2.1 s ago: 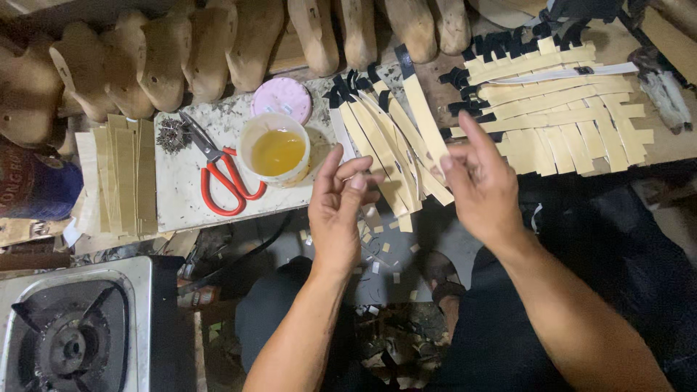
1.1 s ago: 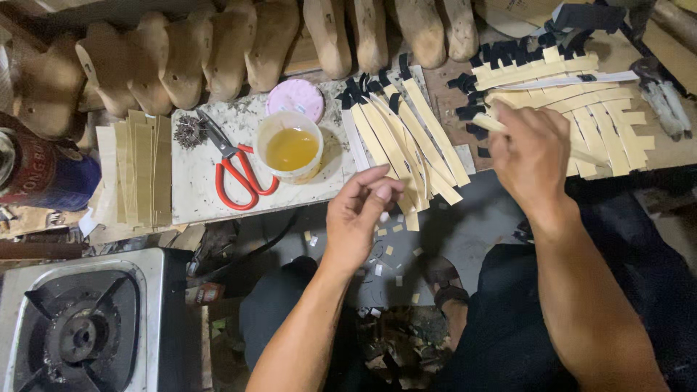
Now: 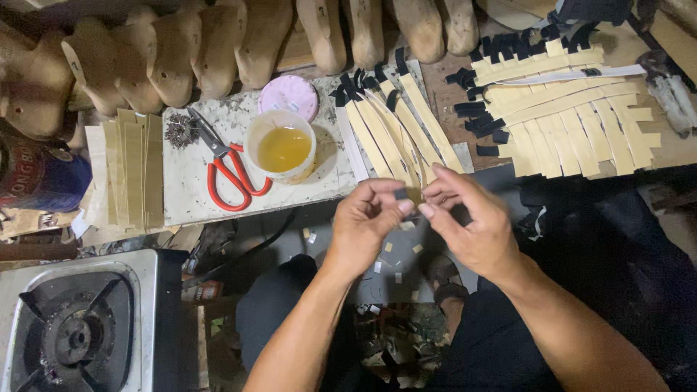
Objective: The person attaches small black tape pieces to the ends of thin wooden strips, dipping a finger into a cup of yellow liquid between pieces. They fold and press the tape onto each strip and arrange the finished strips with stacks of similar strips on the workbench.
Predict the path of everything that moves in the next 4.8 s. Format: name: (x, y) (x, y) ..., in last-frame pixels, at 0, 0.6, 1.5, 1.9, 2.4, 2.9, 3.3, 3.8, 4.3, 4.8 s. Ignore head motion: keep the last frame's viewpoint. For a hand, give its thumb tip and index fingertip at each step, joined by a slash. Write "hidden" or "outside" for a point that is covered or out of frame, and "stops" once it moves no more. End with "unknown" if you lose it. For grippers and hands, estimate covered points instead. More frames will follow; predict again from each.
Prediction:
thin cream strip with black tip: (409, 207) (407, 236) (395, 239) (393, 238) (395, 240) (394, 238) (390, 242) (389, 239) (390, 241) (369, 220)
left hand: (405, 206)/(403, 189) (413, 217)/(418, 206) (401, 213)/(409, 194) (401, 212)/(407, 191) (400, 213)/(409, 193) (401, 216)/(411, 190) (401, 223)/(410, 201) (398, 219)/(407, 195) (399, 221)/(408, 204) (341, 179)/(337, 169)
right hand: (424, 210)/(431, 167) (439, 201)/(438, 171) (433, 203)/(414, 185) (437, 201)/(416, 187) (429, 208)/(405, 192) (431, 204)/(413, 187) (436, 203)/(419, 183) (433, 204)/(411, 190) (432, 206)/(417, 186) (409, 225)/(404, 184)

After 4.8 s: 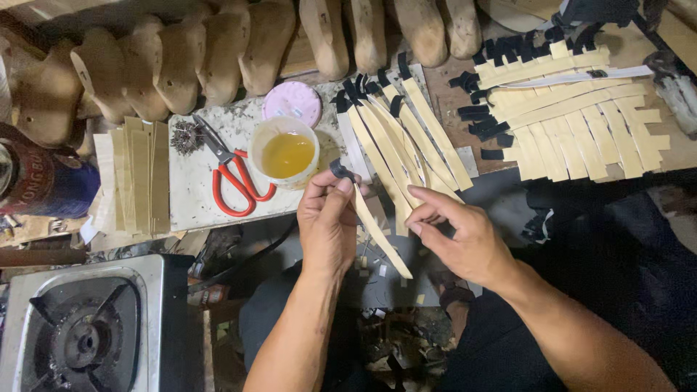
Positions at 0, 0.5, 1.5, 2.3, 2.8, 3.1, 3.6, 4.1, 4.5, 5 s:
thin cream strip with black tip: (372, 224) (391, 208) (422, 169) (436, 145) (470, 139) (468, 137) (428, 136) (433, 142) (414, 162) (419, 177)
left hand: (344, 183)/(341, 173) (349, 188)/(348, 177) (353, 185)/(356, 174) (357, 186)/(362, 177) (350, 182)/(356, 172) (339, 180)/(343, 170) (340, 184)/(343, 175) (347, 186)/(350, 177) (375, 195)/(379, 185) (384, 195)/(386, 181)
right hand: (413, 229)/(407, 188) (420, 224)/(416, 189) (447, 189)/(448, 155) (460, 165)/(461, 139) (487, 156)/(488, 132) (486, 151)/(486, 130) (450, 156)/(446, 136) (454, 157)/(453, 136) (440, 176)/(436, 152) (434, 186)/(427, 164)

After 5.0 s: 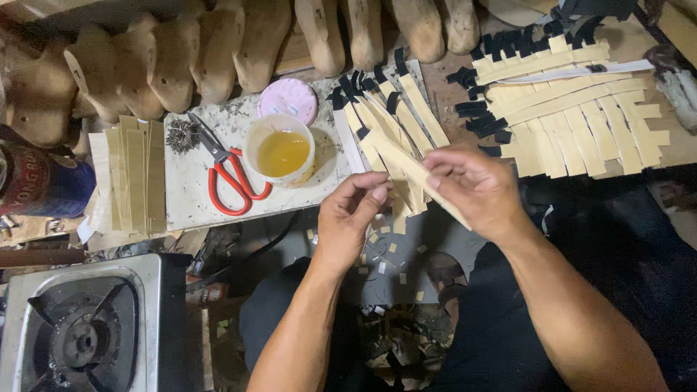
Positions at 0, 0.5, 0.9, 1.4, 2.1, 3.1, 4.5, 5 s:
thin cream strip with black tip: (416, 174) (425, 167) (418, 158) (403, 151) (479, 111) (388, 201) (371, 142) (364, 135)
left hand: (381, 193)/(384, 179) (382, 191)/(385, 179) (377, 190)/(379, 179) (376, 192)/(380, 180) (373, 194)/(378, 183) (352, 174)/(357, 157) (328, 179)/(330, 160) (349, 189)/(351, 169)
right hand: (432, 183)/(425, 161) (434, 173)/(434, 145) (423, 165)/(426, 132) (404, 154)/(404, 128) (482, 118)/(498, 92) (413, 212)/(396, 183) (409, 137)/(415, 105) (536, 129)/(547, 105)

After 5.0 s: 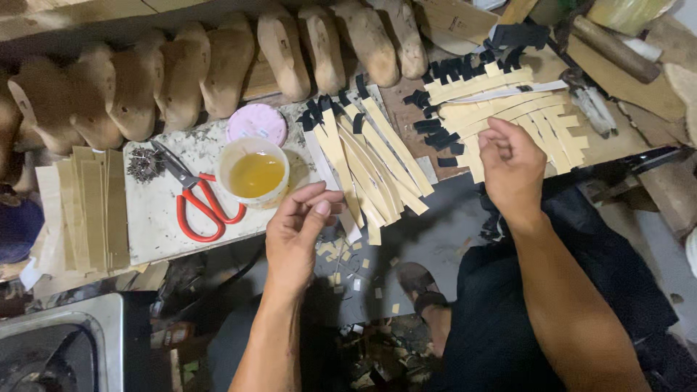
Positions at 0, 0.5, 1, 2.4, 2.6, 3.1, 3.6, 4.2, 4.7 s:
thin cream strip with white back and black tip: (503, 93) (523, 90) (508, 53) (273, 232) (269, 248) (278, 246) (285, 265) (298, 262) (305, 264)
left hand: (324, 205)/(323, 186) (368, 195)/(368, 180) (369, 194)/(370, 178) (277, 203)/(284, 195) (274, 204)/(277, 196) (278, 228)/(279, 211) (268, 245)/(268, 233) (283, 244)/(284, 232) (296, 245)/(299, 232)
right hand: (484, 141)/(490, 120) (465, 108)/(456, 84) (512, 53)/(502, 28) (299, 186)/(290, 161) (292, 194)/(274, 165) (279, 200)/(283, 179) (253, 219)/(247, 183) (253, 216)/(259, 198) (276, 208)/(291, 191)

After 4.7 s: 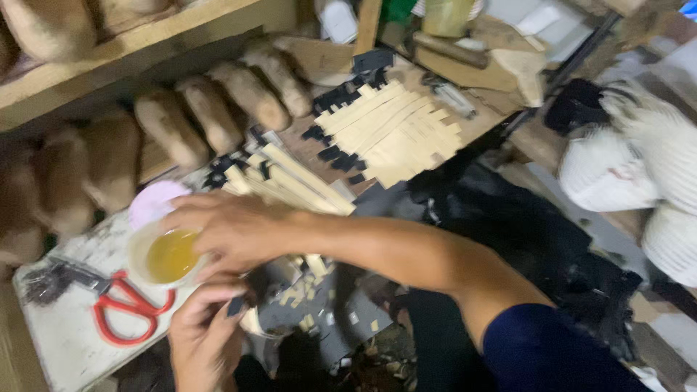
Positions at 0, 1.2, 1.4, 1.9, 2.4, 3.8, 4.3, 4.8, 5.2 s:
thin cream strip with white back and black tip: (251, 322) (306, 291) (313, 293) (312, 295) (318, 288) (286, 190) hidden hidden hidden
left hand: (241, 307)/(240, 293) (302, 258)/(305, 244) (308, 258)/(310, 243) (304, 258)/(308, 242) (314, 258)/(316, 240) (232, 258)/(227, 236) (273, 261)/(268, 240) (305, 250)/(302, 231) (311, 251)/(308, 233)
right hand: (207, 278)/(218, 256) (323, 252)/(304, 243) (328, 241)/(305, 232) (329, 242)/(311, 240) (333, 240)/(306, 236) (302, 214)/(297, 166) (377, 148)/(356, 131) (361, 155)/(352, 132) (361, 145)/(349, 131)

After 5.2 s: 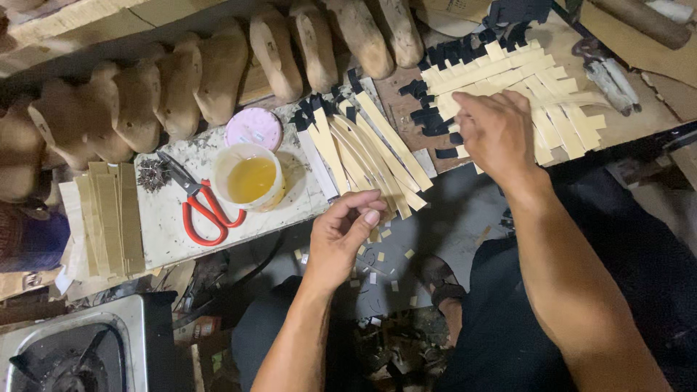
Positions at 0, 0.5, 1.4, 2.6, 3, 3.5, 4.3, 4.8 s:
thin cream strip with black tip: (534, 100) (418, 215) (363, 230) (368, 264) (342, 224) (378, 145) stops
thin cream strip with black tip: hidden hidden hidden hidden hidden hidden (510, 90) (387, 201)
left hand: (374, 215)/(376, 196) (401, 218)/(399, 187) (374, 205)/(381, 185) (383, 229)/(389, 199) (317, 191)/(318, 169) (337, 201)/(329, 167) (381, 220)/(380, 187) (375, 209)/(379, 203)
right hand: (463, 115)/(455, 95) (405, 182)/(402, 164) (398, 200)/(383, 179) (417, 182)/(399, 171) (372, 244)/(365, 194) (397, 148)/(406, 105) (451, 115)/(442, 89) (386, 208)/(385, 171)

